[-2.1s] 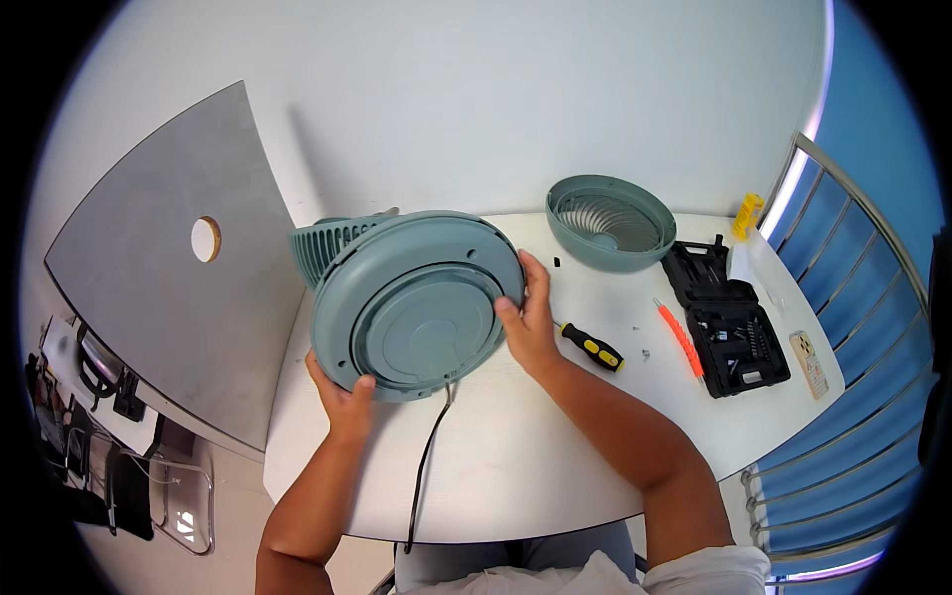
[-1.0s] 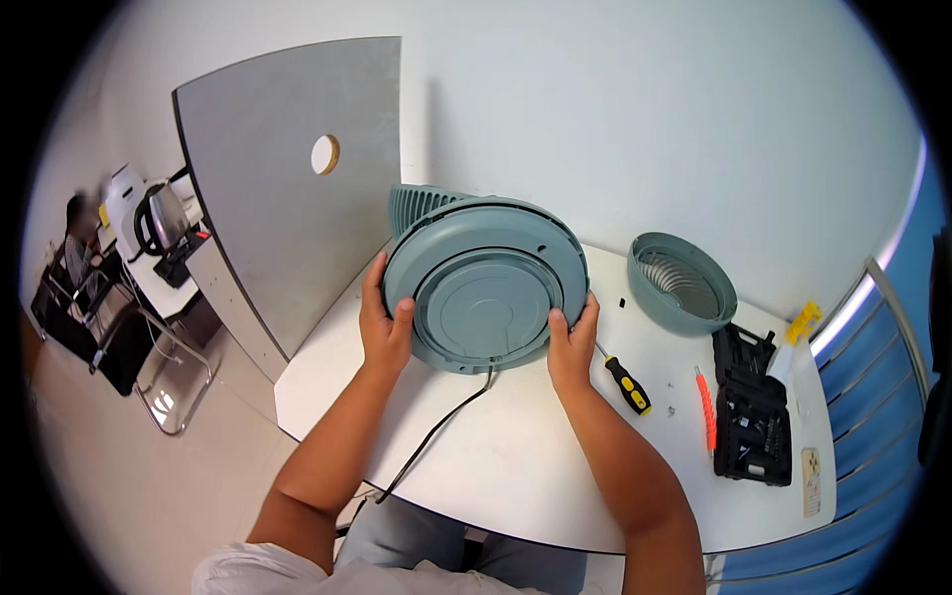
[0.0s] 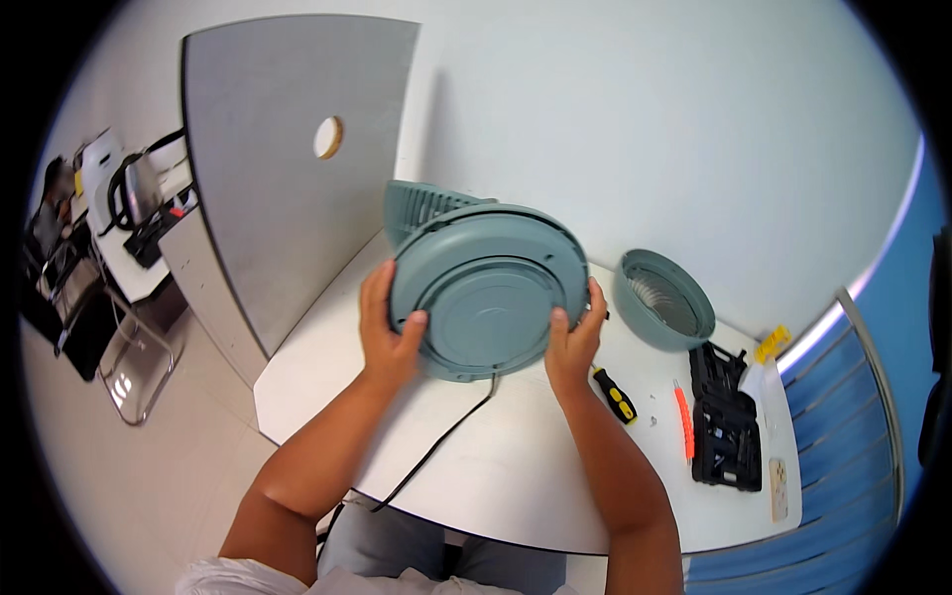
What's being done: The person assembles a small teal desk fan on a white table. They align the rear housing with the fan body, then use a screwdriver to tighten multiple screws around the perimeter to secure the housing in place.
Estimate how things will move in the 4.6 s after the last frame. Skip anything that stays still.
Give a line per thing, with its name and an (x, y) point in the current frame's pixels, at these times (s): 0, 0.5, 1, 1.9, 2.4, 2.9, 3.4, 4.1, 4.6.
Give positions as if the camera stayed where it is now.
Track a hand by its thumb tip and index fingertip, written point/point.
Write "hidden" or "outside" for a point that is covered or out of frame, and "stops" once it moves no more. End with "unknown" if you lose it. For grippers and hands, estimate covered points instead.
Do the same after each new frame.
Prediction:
left hand: (422, 311)/(389, 265) (416, 313)/(381, 262) (423, 316)/(384, 270) (429, 315)/(398, 262) (429, 311)/(396, 260) (433, 309)/(398, 259) (433, 305)/(397, 257) (415, 297)/(379, 255) (399, 290)/(366, 251)
right hand: (556, 311)/(592, 282) (549, 307)/(584, 282) (561, 303)/(589, 274) (570, 296)/(597, 272) (570, 296)/(602, 270) (572, 294)/(599, 257) (570, 295)/(600, 261) (563, 289)/(575, 258) (544, 289)/(558, 261)

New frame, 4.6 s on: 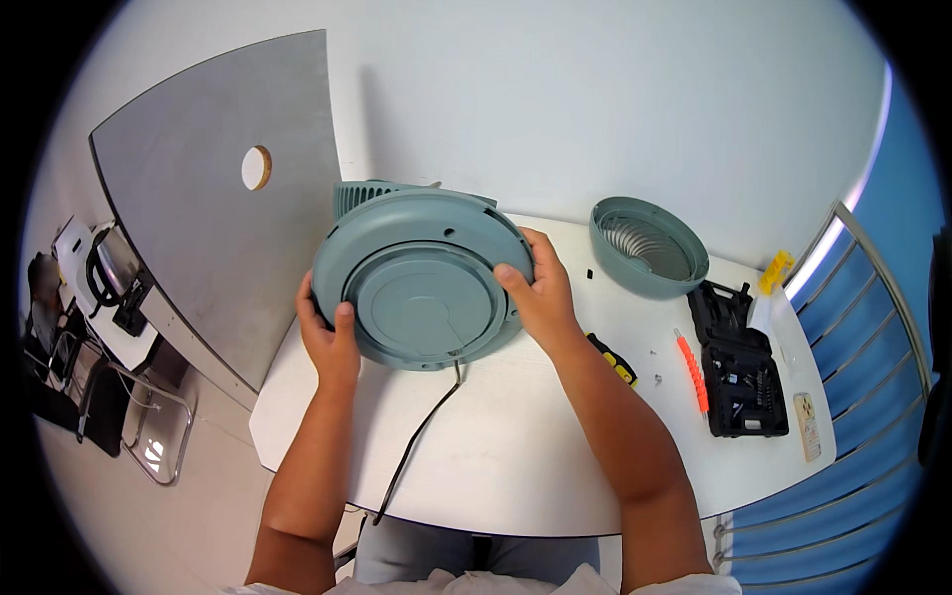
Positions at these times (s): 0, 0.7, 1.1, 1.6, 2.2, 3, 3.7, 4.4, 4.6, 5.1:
teal desk fan: (422, 275) (414, 276) (416, 275) (412, 272) (423, 270) (442, 254) (440, 250) (466, 253) (466, 252) (441, 264)
left hand: (346, 302)/(313, 269) (323, 299)/(302, 273) (322, 296)/(307, 273) (292, 288)/(311, 271) (284, 291)/(314, 271) (342, 300)/(348, 259) (346, 291)/(358, 259) (411, 310)/(397, 277) (409, 310)/(394, 278) (349, 301)/(346, 286)
right hand: (493, 265)/(507, 230) (483, 295)/(501, 262) (491, 290)/(506, 258) (499, 260)/(501, 248) (511, 252)/(514, 237) (568, 225)/(579, 195) (565, 219)/(578, 194) (567, 279)/(579, 227) (565, 281)/(576, 228) (519, 292)/(537, 242)

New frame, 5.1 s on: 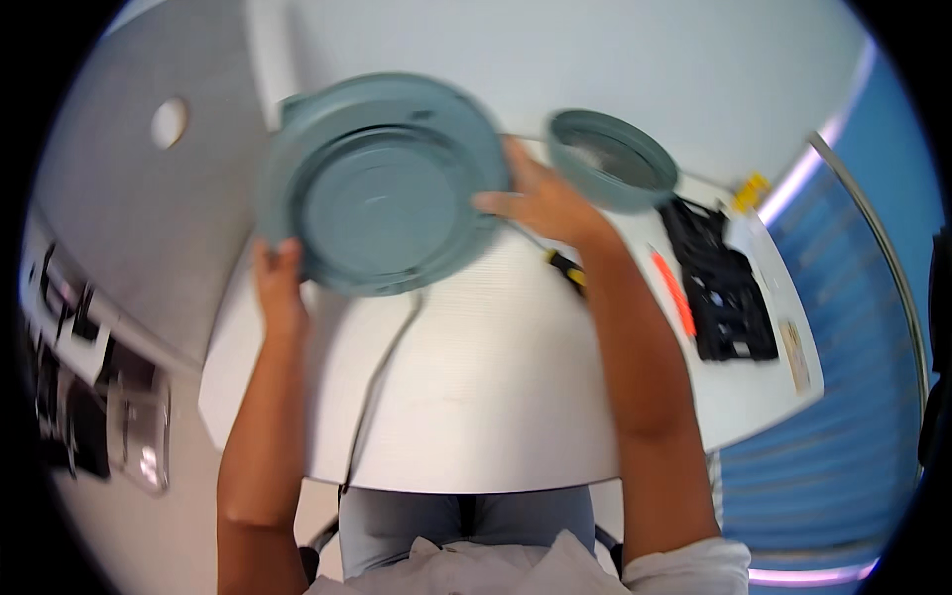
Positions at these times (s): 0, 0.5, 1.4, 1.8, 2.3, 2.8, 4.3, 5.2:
teal desk fan: (384, 183) (348, 190) (413, 165) (363, 180) (385, 151) (330, 182) (363, 169) (387, 180)
left hand: (285, 240)/(284, 226) (237, 236)/(246, 216) (350, 226)/(346, 194) (374, 232)/(350, 199) (355, 218)/(375, 200) (347, 241)/(340, 204) (372, 231)/(350, 202) (353, 239)/(340, 200)
right hand: (475, 204)/(493, 151) (420, 216)/(454, 169) (553, 187)/(561, 151) (559, 163)/(570, 121) (291, 203)/(288, 204) (317, 223)/(316, 215) (299, 301)/(304, 254) (343, 375)/(356, 312)

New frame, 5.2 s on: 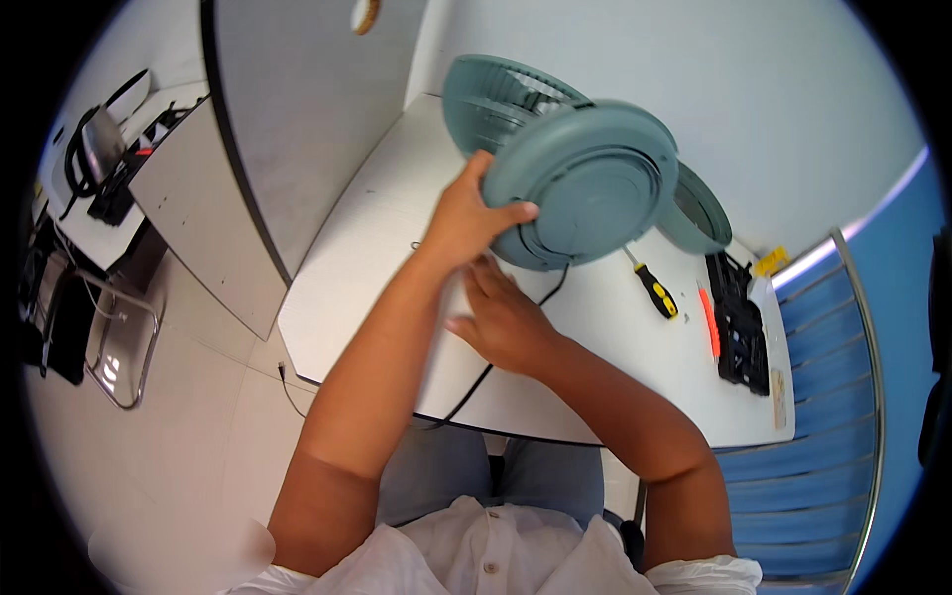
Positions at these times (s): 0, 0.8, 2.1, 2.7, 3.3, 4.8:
black and yellow screwdriver: (652, 284) (652, 284) (652, 284) (645, 282) (686, 328) (662, 325)
left hand: (533, 208)/(510, 167) (523, 207)/(501, 162) (519, 201)/(497, 169) (522, 203)/(491, 167) (521, 198)/(484, 161) (501, 207)/(533, 213)
right hand: (453, 325)/(473, 268) (479, 351)/(501, 297) (507, 372)/(533, 316) (649, 302)/(657, 281) (711, 348)/(700, 319) (684, 344)/(674, 317)

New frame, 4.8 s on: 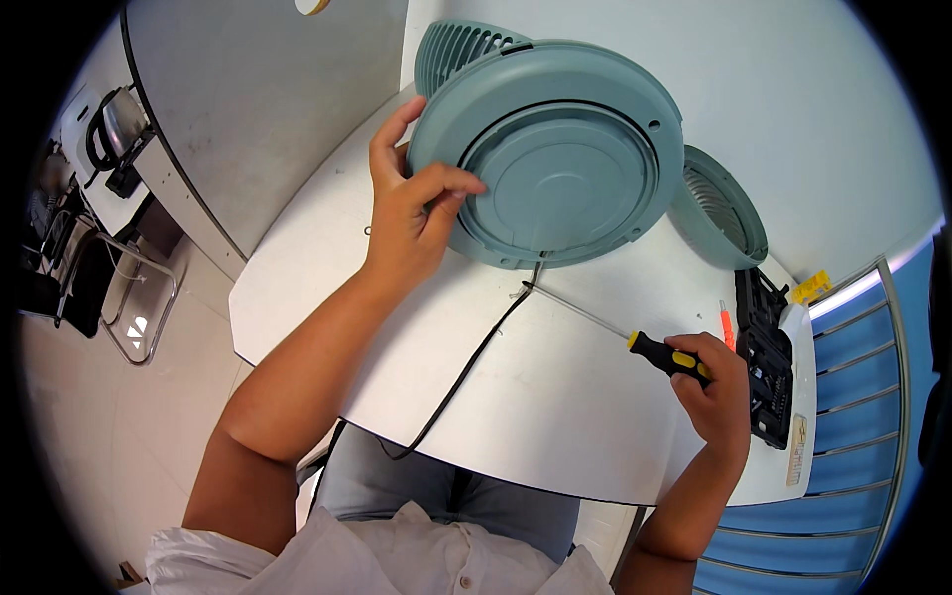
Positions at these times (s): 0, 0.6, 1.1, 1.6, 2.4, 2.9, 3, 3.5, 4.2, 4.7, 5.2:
black and yellow screwdriver: (657, 353) (660, 341) (648, 333) (650, 332) (684, 320) (691, 316) (692, 318) (693, 325) (703, 322) (688, 347) (681, 356)
small silver screw: (525, 287) (500, 247) (490, 225) (487, 223) (538, 184) (551, 180) (552, 181) (548, 193) (567, 199) (520, 244) (508, 263)
left hand: (448, 188)/(481, 194) (466, 201)/(480, 200) (497, 243)/(476, 210) (498, 233)/(480, 214) (501, 281)/(501, 276) (501, 325)/(502, 320) (500, 330)/(501, 326) (501, 334)/(501, 329) (573, 283)/(571, 281) (500, 228)/(512, 265) (500, 231)/(498, 291)
right hand: (682, 381)/(674, 345) (680, 377)/(676, 335) (668, 372)/(666, 329) (669, 371)/(666, 329) (697, 359)/(696, 318) (699, 355)/(700, 316) (699, 354)/(700, 316) (694, 358)/(697, 321) (708, 354)/(707, 319) (703, 378)/(697, 339) (699, 386)/(694, 346)

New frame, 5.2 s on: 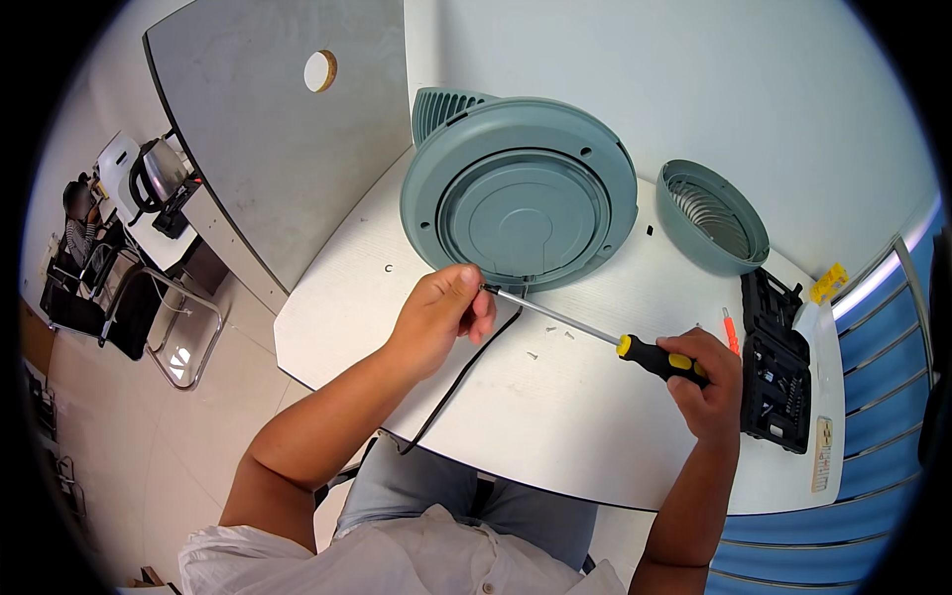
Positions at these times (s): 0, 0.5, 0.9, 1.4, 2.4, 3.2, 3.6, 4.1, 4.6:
black and yellow screwdriver: (644, 356) (634, 363) (712, 296) (690, 308) (612, 338) (630, 328) (624, 330) (596, 327) (600, 336)
small silver screw: (482, 286) (478, 302) (663, 93) (644, 106) (595, 158) (644, 195) (609, 145) (540, 121) (540, 127)
left hand: (472, 261)/(478, 309) (478, 280)/(466, 313) (537, 130)/(542, 66) (553, 139)/(544, 112) (549, 132)/(542, 103) (556, 130)/(546, 104) (549, 134)/(566, 94) (542, 142)/(542, 141) (539, 140)/(553, 145)
right hand: (676, 386)/(666, 348) (668, 392)/(661, 353) (718, 345)/(718, 298) (716, 356)/(683, 305) (601, 405)/(623, 336) (627, 399)/(619, 326) (622, 413)/(621, 338) (618, 402)/(600, 322) (618, 411)/(603, 333)

